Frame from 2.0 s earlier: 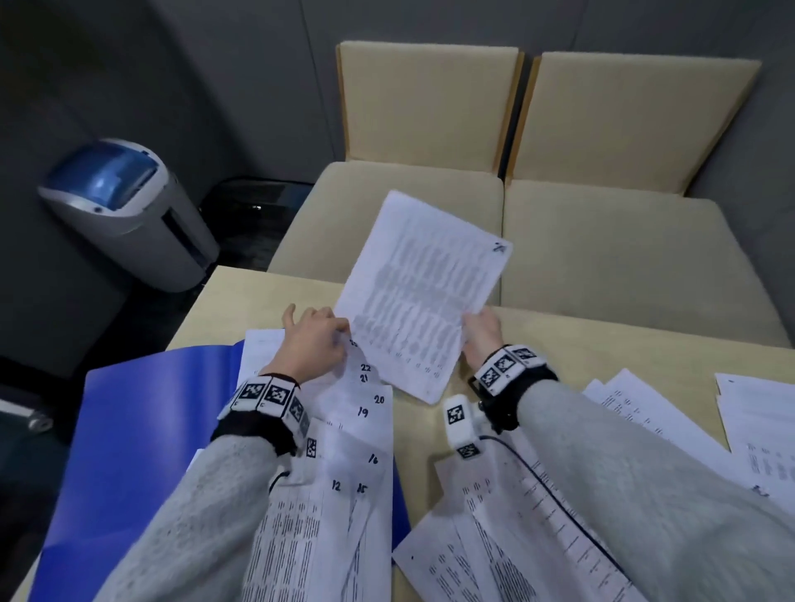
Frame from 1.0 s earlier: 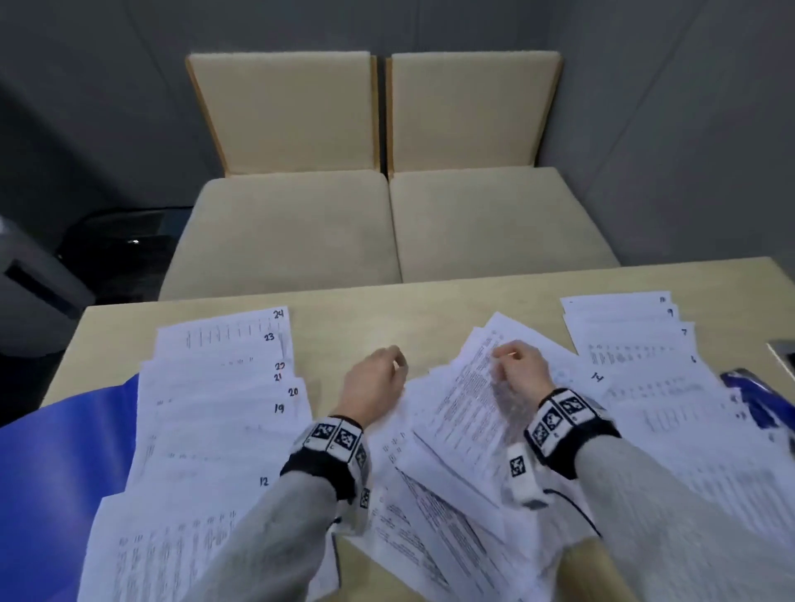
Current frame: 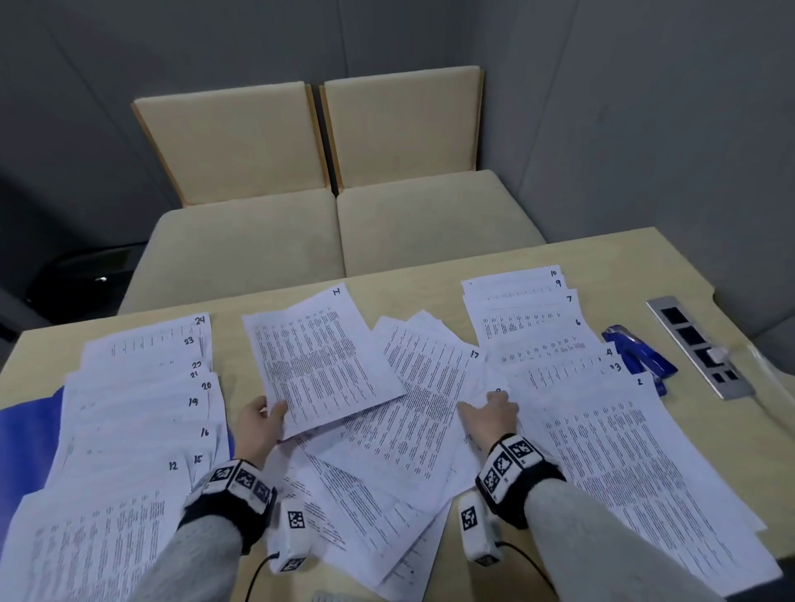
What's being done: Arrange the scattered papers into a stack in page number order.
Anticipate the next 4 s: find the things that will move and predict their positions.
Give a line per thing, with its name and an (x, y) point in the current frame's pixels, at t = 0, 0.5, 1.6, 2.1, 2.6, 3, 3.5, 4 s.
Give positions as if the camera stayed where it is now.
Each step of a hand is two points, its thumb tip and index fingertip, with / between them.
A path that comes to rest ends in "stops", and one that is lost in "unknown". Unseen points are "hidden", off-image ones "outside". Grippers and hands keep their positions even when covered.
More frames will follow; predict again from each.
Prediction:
printed sheet numbered 14: (323, 360) (320, 367) (340, 405) (347, 424) (347, 364) (205, 392) (144, 458) (168, 477)
bunch of printed sheets with page 12 on top: (99, 540) (99, 540) (99, 540) (99, 540) outside outside outside outside
left hand: (283, 402)/(281, 419) (283, 406)/(287, 413) (168, 445)/(177, 437) (160, 486)/(167, 451) (154, 490)/(162, 480) (98, 506)/(66, 511) (106, 508)/(98, 505) (134, 496)/(133, 495)
right hand: (461, 405)/(492, 401) (445, 413)/(471, 398) (399, 392)/(393, 382) (404, 417)/(400, 404) (384, 385)/(390, 379) (242, 415)/(256, 390) (181, 497)/(185, 517) (181, 543)/(183, 546)

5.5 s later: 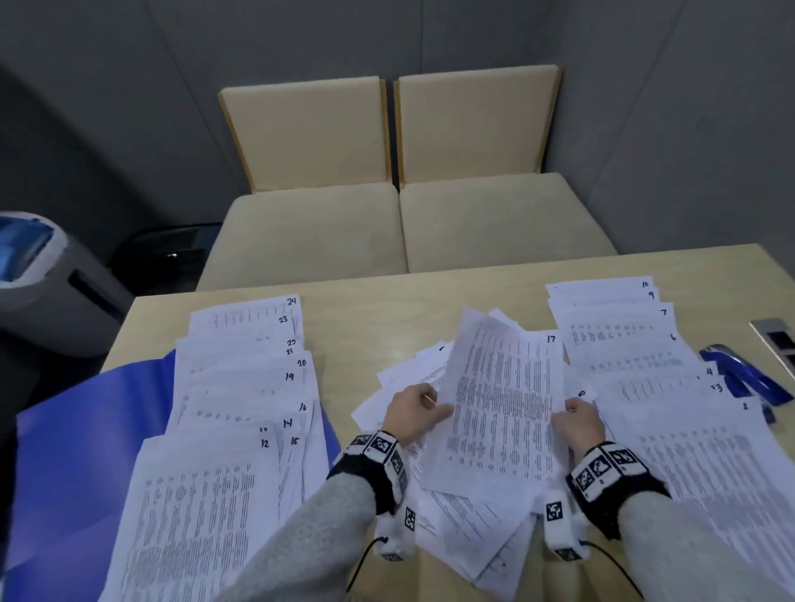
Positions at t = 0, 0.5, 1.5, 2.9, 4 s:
printed sheet numbered 17: (499, 410) (547, 482) (507, 434) (447, 447) (462, 376)
printed sheet numbered 18: hidden hidden hidden (524, 310) (465, 268)
left hand: (451, 403)/(443, 404) (421, 413)/(393, 377) (355, 400)/(352, 406) (397, 411)/(400, 401) (406, 340)/(396, 332)
right hand: (566, 423)/(558, 419) (606, 442)/(605, 431) (567, 416)/(553, 411) (601, 283)/(596, 283) (526, 276)/(524, 275)

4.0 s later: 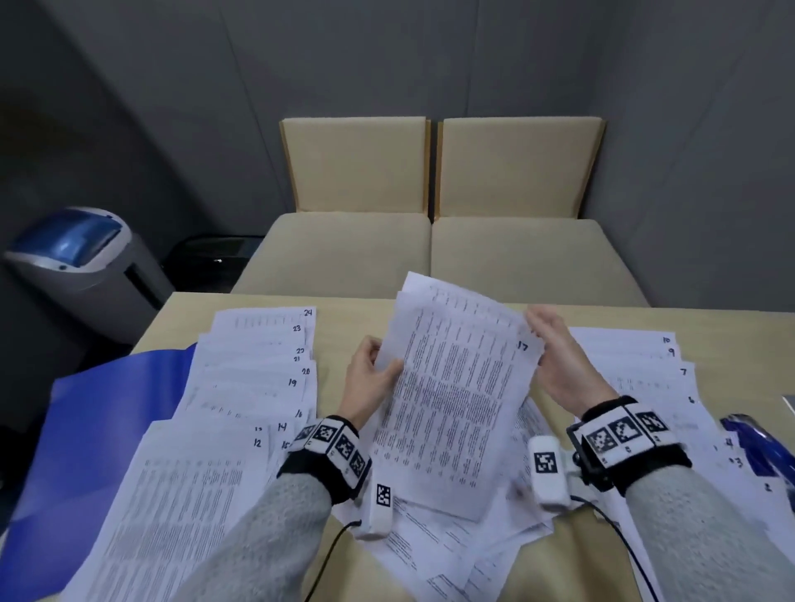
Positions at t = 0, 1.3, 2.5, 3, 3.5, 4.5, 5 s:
printed sheet numbered 14: (273, 426) (273, 426) (273, 426) (273, 426) (273, 426) (203, 409) (177, 394)
printed sheet numbered 17: (450, 403) (413, 430) (390, 380) (393, 384) (383, 387) (312, 403) (182, 522)
printed sheet numbered 18: (466, 298) (443, 348) (435, 302) (437, 306) (428, 309) (376, 327) (228, 412)
bunch of printed sheets with page 12 on top: (174, 509) (174, 509) (174, 509) (174, 509) (142, 533) (64, 529) (17, 524)
left hand: (402, 360)/(392, 351) (258, 377)/(272, 361) (224, 435)/(228, 422) (201, 459)/(215, 399) (204, 453)/(187, 417) (110, 450)/(114, 435) unknown
right hand: (523, 312)/(523, 311) (475, 409)/(472, 395) (452, 365)/(461, 352) (454, 369)/(464, 355) (444, 367)/(449, 367) (379, 398)/(385, 397) (270, 463)/(264, 454)

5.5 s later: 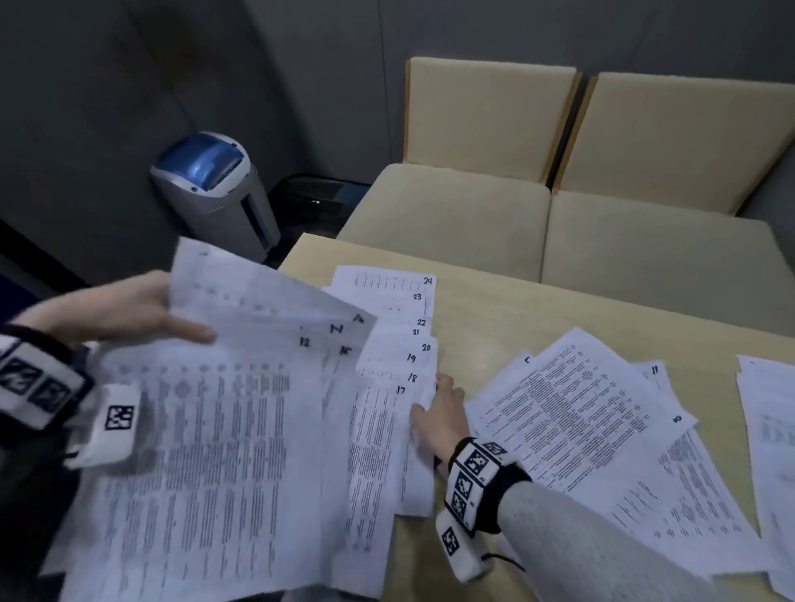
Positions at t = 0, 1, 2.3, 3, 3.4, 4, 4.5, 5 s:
printed sheet numbered 14: (328, 329) (373, 424) (380, 431) stops
printed sheet numbered 17: (370, 472) (372, 389) stops
printed sheet numbered 18: (391, 375) (358, 365) stops
printed sheet numbered 8: (578, 422) (578, 422) (635, 446) (715, 568) (710, 569) (723, 492) (694, 434) (689, 374)
printed sheet numbered 5: (499, 391) (499, 391) (499, 391) (499, 391) (548, 472) (545, 449) stops
bunch of printed sheets with page 12 on top: (205, 447) (294, 487) (309, 454) stops
left hand: (217, 346)/(223, 332) (299, 414)/(296, 405) (545, 435)/(519, 407) (526, 423)/(485, 381) (513, 398)/(513, 393) (705, 384)/(671, 372) (669, 368)/(652, 364) (657, 311)/(647, 321)
right hand: (421, 404)/(438, 375) (619, 458)/(614, 441) (648, 473)/(670, 476) outside outside outside/(779, 486) outside outside

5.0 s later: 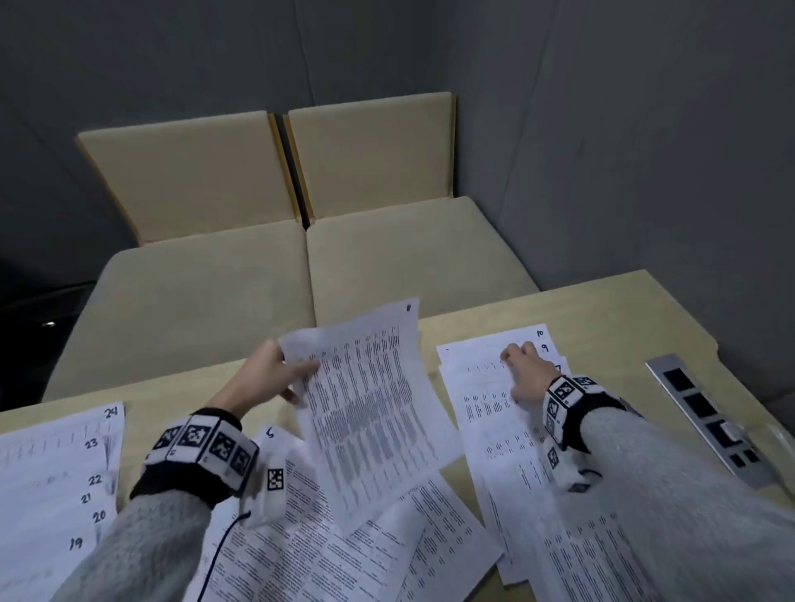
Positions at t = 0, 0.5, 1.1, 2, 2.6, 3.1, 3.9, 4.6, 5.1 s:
printed sheet numbered 8: (370, 410) (371, 287) (508, 381) (516, 370) stops
printed sheet numbered 5: (311, 540) (311, 540) (311, 540) (311, 540) (308, 548) (357, 495) (438, 432) (535, 487) (572, 468)
bunch of printed sheets with page 2 on top: (590, 546) (593, 556) (616, 563) outside outside outside outside outside outside
left hand: (318, 363)/(312, 379) (307, 306)/(300, 288) (472, 398)/(467, 399) (381, 389)/(386, 374) (226, 494)/(223, 489) (293, 403)/(298, 400) (359, 339)/(352, 326) (478, 389)/(479, 403) (550, 457)/(539, 442)
right hand: (522, 391)/(507, 366) (545, 387)/(533, 384) (582, 397)/(567, 391) (520, 407)/(519, 370) (433, 527)/(414, 481) (581, 560)/(600, 537) (588, 546)/(557, 467) (613, 519)/(616, 521) (609, 515)/(608, 521)

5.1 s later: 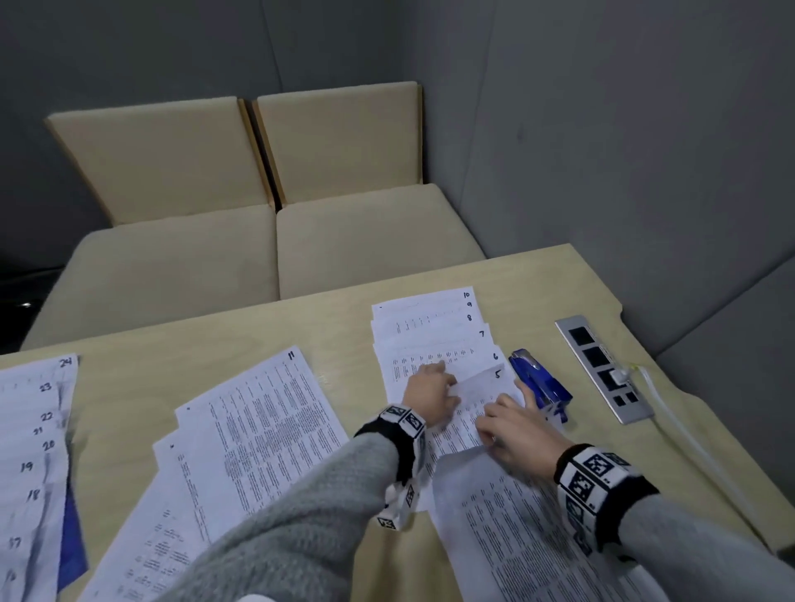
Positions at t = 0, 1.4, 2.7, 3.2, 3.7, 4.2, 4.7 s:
printed sheet numbered 5: (470, 403) hidden hidden (429, 379) stops
printed sheet numbered 11: (263, 441) (303, 391) (354, 283) (398, 286) stops
printed sheet numbered 1: (180, 478) (180, 478) (180, 478) (180, 478) (229, 488) (205, 409) (421, 525)
bunch of printed sheets with page 2 on top: (522, 540) (474, 452) (474, 436) (491, 468) stops
left hand: (455, 397)/(451, 387) (266, 316)/(264, 321) (315, 232)/(315, 239) (368, 268)/(361, 255) (243, 436)/(214, 403) (192, 351)/(189, 344) (394, 387)/(389, 391)
right hand: (491, 438)/(490, 443) (431, 325)/(413, 284) (426, 304)/(428, 313) (425, 320)/(416, 291) (415, 409)/(405, 400) (443, 463)/(449, 434) (497, 438)/(489, 425)

